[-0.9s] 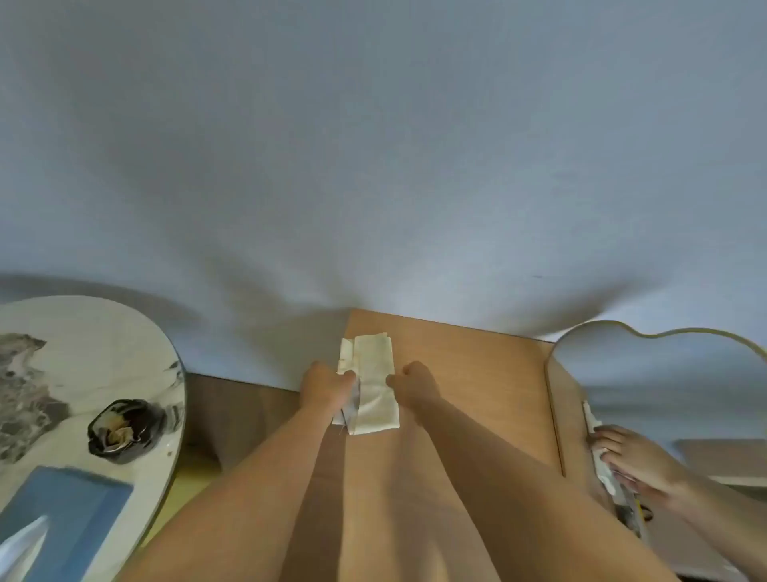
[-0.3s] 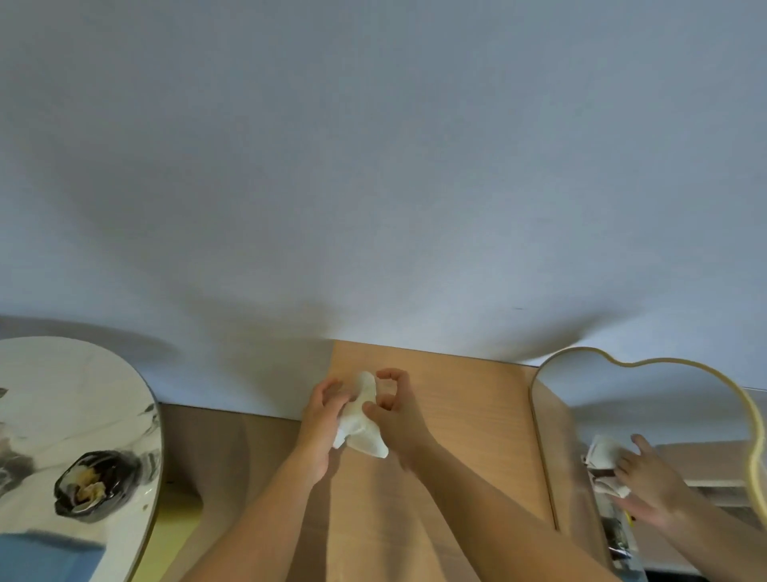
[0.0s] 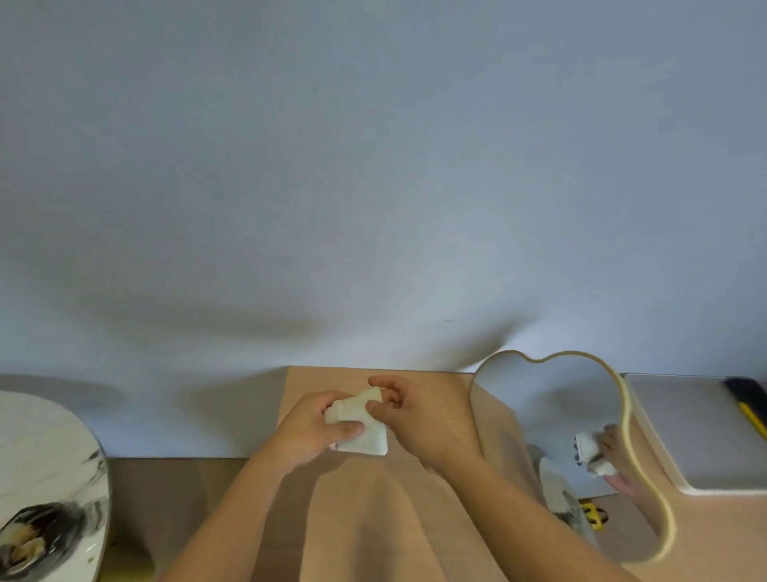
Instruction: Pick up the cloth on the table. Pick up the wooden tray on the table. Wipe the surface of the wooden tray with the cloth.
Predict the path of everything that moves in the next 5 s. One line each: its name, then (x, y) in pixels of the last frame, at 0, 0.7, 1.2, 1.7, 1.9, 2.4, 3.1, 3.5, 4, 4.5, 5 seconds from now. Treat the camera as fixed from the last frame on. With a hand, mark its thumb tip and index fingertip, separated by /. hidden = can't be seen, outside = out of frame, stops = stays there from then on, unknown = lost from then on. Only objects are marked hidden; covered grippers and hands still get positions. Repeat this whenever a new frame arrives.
folded cream cloth: (360, 424) outside (702, 480) (610, 496) (518, 506) (481, 528) (463, 536) (523, 480) (435, 412) (450, 402) (487, 425)
cloud-shaped wooden-backed mirror (tray): (569, 454) (569, 454) (557, 479) (469, 477) (448, 473) (430, 475) (430, 471) (432, 481) stops
left hand: (363, 428)/(361, 409) (716, 388)/(692, 421) (619, 438)/(600, 402) (488, 446)/(479, 413) (452, 460)/(444, 425) (428, 469)/(420, 428) (424, 469)/(416, 432) (425, 471)/(414, 431) stops
right hand: (367, 405)/(369, 382) outside (717, 488)/(689, 462) (610, 509)/(610, 483) (526, 534)/(517, 485) (500, 559)/(482, 514) (476, 575)/(464, 528) (533, 506)/(517, 474) (462, 432)/(434, 409) (482, 423)/(449, 391) (504, 437)/(481, 421)

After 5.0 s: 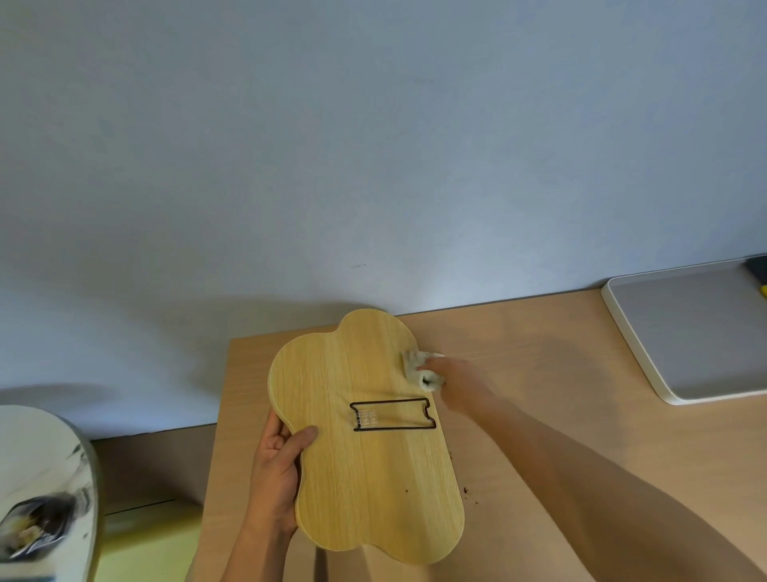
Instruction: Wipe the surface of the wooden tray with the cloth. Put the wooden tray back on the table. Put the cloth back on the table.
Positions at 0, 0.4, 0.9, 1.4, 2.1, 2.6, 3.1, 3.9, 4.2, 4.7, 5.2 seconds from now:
folded cream cloth: (422, 370) (322, 475) (449, 474) (441, 495) (465, 499) (576, 457) (481, 420) (543, 391) (545, 391) (657, 378) (364, 435)
cloud-shaped wooden-backed mirror (tray): (367, 437) (364, 429) (364, 429) (362, 428) (386, 425) (414, 420) (434, 421) (496, 412) (503, 404) (502, 378) (502, 378)
left hand: (319, 434)/(307, 394) (312, 428)/(310, 395) (322, 429)/(310, 388) (330, 426)/(315, 385) (371, 409)/(358, 365) (412, 394)/(395, 340) (452, 383)/(437, 324) (532, 363)/(506, 302) (542, 365)/(517, 305) (653, 371)/(546, 330) (353, 452)/(347, 420)
right hand: (441, 379)/(417, 366) (350, 484)/(322, 462) (474, 482)/(441, 453) (465, 513)/(437, 492) (491, 509)/(458, 492) (608, 480)/(573, 447) (502, 420)/(454, 386) (549, 385)/(533, 375) (559, 388)/(524, 378) (695, 387)/(643, 361) (386, 442)/(357, 408)

